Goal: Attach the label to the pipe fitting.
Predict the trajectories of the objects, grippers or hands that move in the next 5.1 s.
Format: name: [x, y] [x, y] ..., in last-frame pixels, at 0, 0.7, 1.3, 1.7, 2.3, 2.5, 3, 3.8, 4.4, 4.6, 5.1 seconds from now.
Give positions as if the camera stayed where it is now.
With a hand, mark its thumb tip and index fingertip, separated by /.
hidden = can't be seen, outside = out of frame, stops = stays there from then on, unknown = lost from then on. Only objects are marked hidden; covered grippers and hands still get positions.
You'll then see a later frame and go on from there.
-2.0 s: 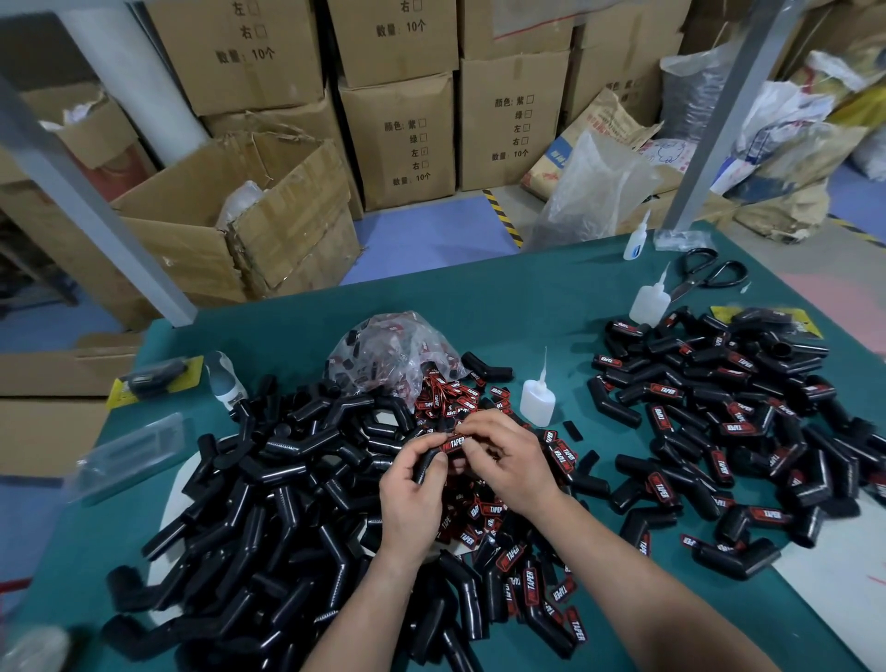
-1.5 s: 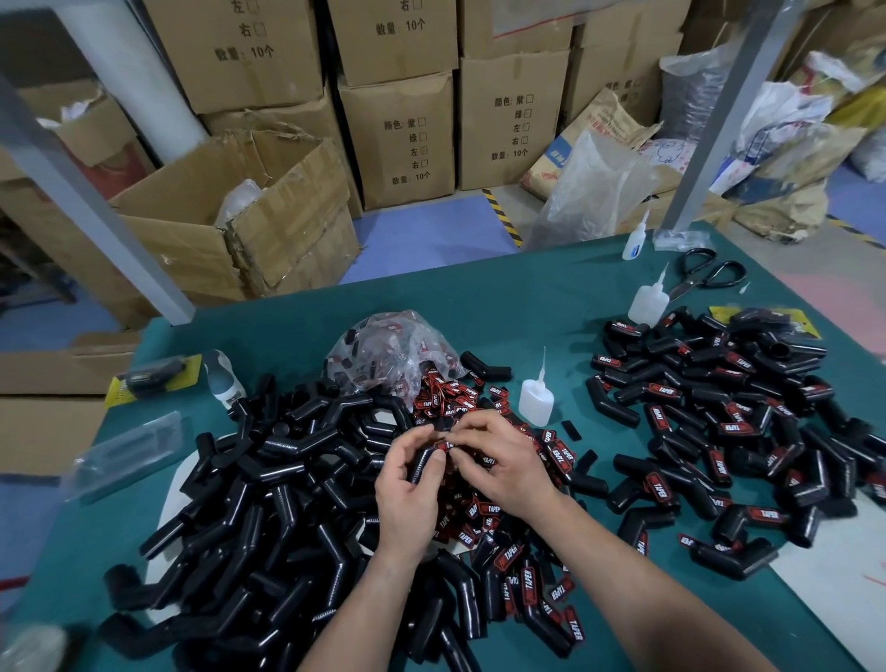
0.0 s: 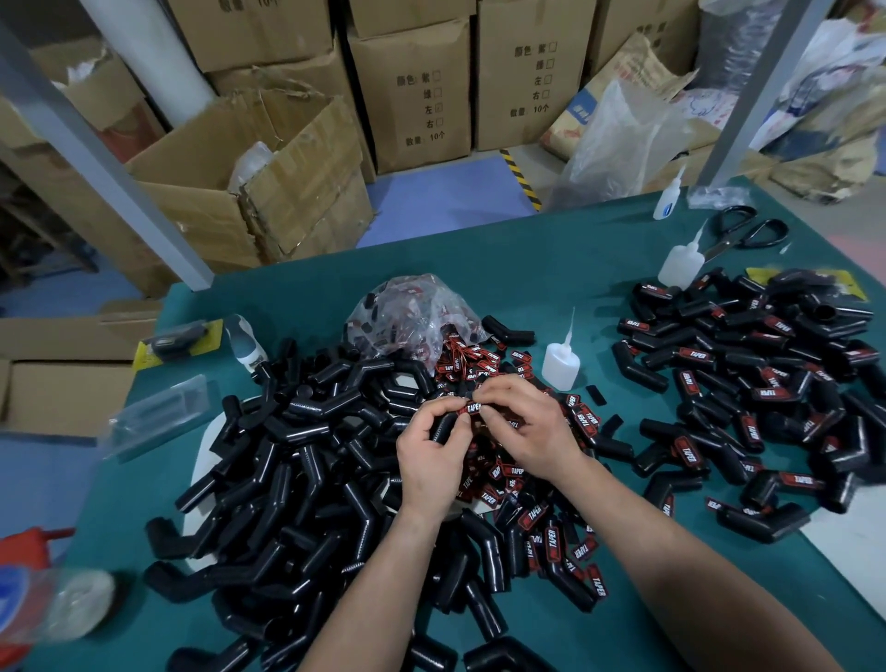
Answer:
black angled pipe fitting: hidden hidden hidden hidden hidden hidden hidden [422, 400] [445, 395] stops
left hand: [461, 418]/[464, 402] [463, 415]/[468, 399] [462, 420]/[456, 392] [458, 408]/[462, 395] [467, 420]/[470, 405] [466, 419]/[469, 405] [455, 419]/[466, 406] [406, 411]/[408, 379] [435, 395]/[417, 360] [436, 396]/[420, 364] [461, 417]/[448, 384]
right hand: [485, 404]/[479, 393] [487, 405]/[481, 393] [474, 415]/[462, 391] [479, 411]/[471, 390] [488, 406]/[481, 399] [481, 410]/[478, 399] [477, 411]/[476, 399] [474, 459]/[470, 455] [559, 363]/[592, 346] [546, 378]/[564, 370] [546, 369]/[544, 355]

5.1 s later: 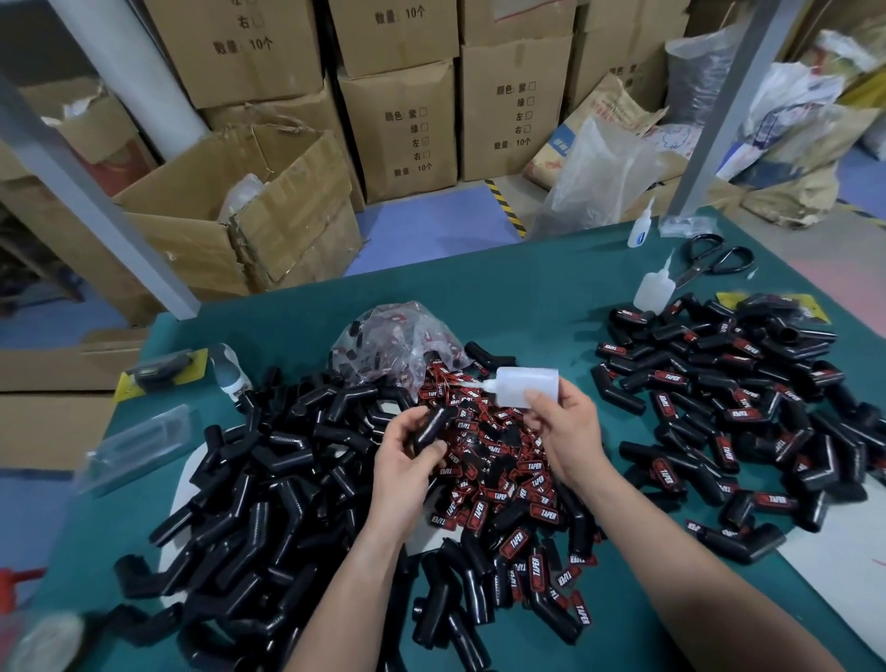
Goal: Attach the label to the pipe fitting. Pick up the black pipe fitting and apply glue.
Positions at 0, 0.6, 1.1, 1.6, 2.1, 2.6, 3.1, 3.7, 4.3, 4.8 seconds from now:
white glue bottle with thin nozzle: [525, 387] [548, 383] [547, 385] stops
right hand: [525, 394]/[523, 380] [545, 384]/[552, 382] stops

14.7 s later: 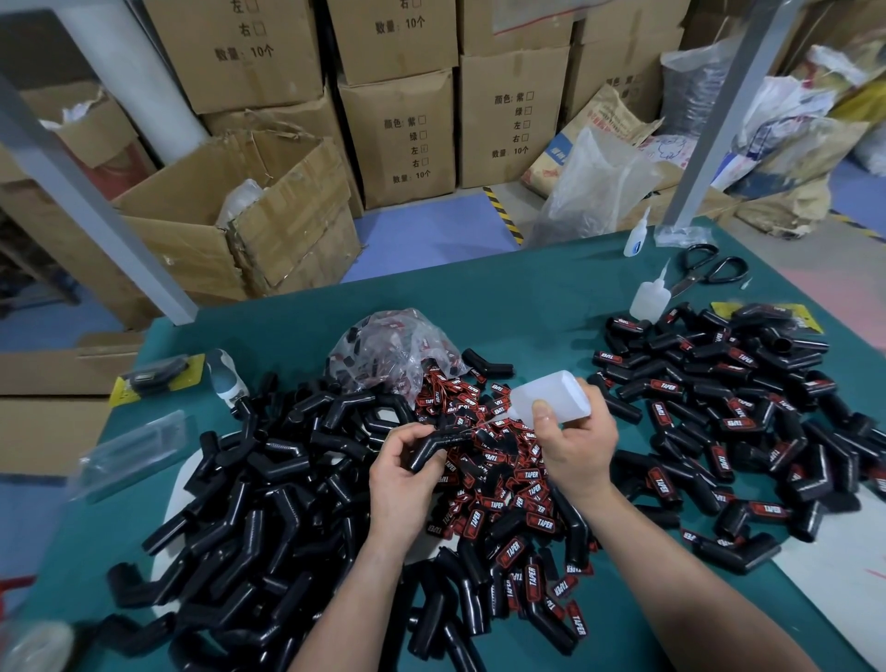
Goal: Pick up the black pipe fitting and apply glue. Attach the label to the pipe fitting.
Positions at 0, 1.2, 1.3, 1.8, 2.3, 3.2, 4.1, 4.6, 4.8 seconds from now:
black angled pipe fitting: [435, 441] [432, 439] [433, 439] [434, 438] [432, 437] [428, 431] [420, 428] [409, 423] [410, 427]
left hand: [440, 454]/[434, 429] [439, 454]/[430, 430] [438, 454]/[430, 429] [441, 452]/[434, 429] [439, 448]/[430, 426] [434, 443]/[425, 423] [421, 435]/[414, 420] [420, 430]/[403, 406] [426, 432]/[411, 412]
right hand: [539, 399]/[556, 379] [543, 401]/[557, 389] [544, 399]/[558, 385] [537, 401]/[555, 386] [521, 392]/[539, 374] [532, 401]/[540, 383] [475, 428]/[473, 431] [458, 429]/[455, 422] [444, 440]/[443, 436]

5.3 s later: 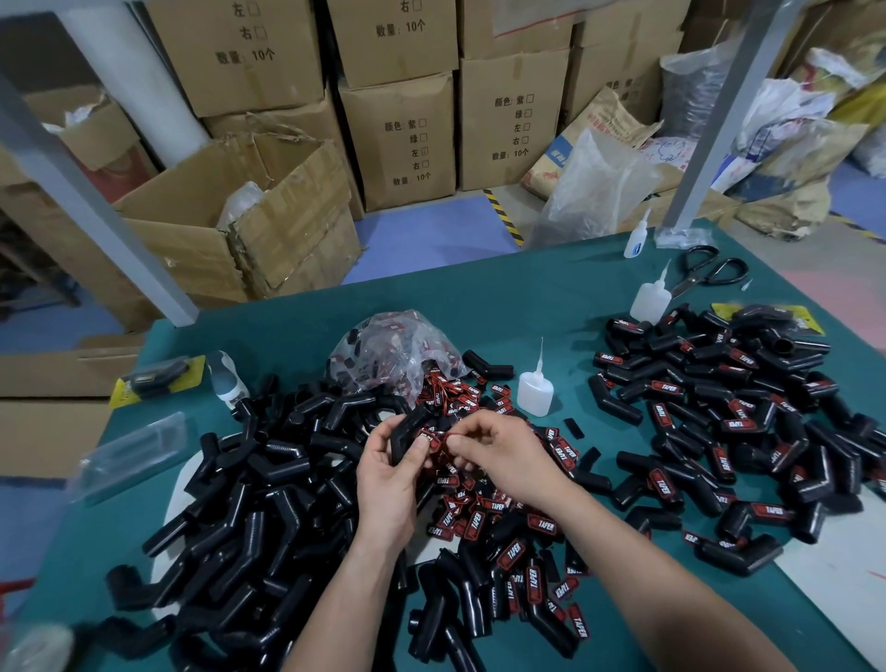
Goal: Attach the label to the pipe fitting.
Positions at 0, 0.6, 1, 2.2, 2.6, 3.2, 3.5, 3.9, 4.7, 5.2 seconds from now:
black angled pipe fitting: [407, 428] [429, 430] [438, 441] [441, 445] [440, 445] [436, 447] [430, 439] stops
small red and black label: [436, 441] [464, 400] [453, 433] hidden hidden [450, 442] [449, 434] [444, 434] stops
left hand: [426, 441]/[408, 418] [434, 443]/[422, 405] [445, 450]/[439, 421] [451, 450]/[444, 423] [451, 452]/[444, 424] [448, 451]/[443, 428] [435, 443]/[431, 426] [435, 442]/[428, 426] [415, 440]/[431, 430] [433, 442]/[427, 426]
right hand: [449, 439]/[449, 439] [472, 413]/[463, 393] [464, 429]/[459, 425] [461, 439]/[458, 433] [459, 441]/[457, 432] [457, 441]/[454, 432] [468, 414]/[460, 406] [451, 434]/[449, 425] [449, 437]/[447, 426] [456, 427]/[447, 424]

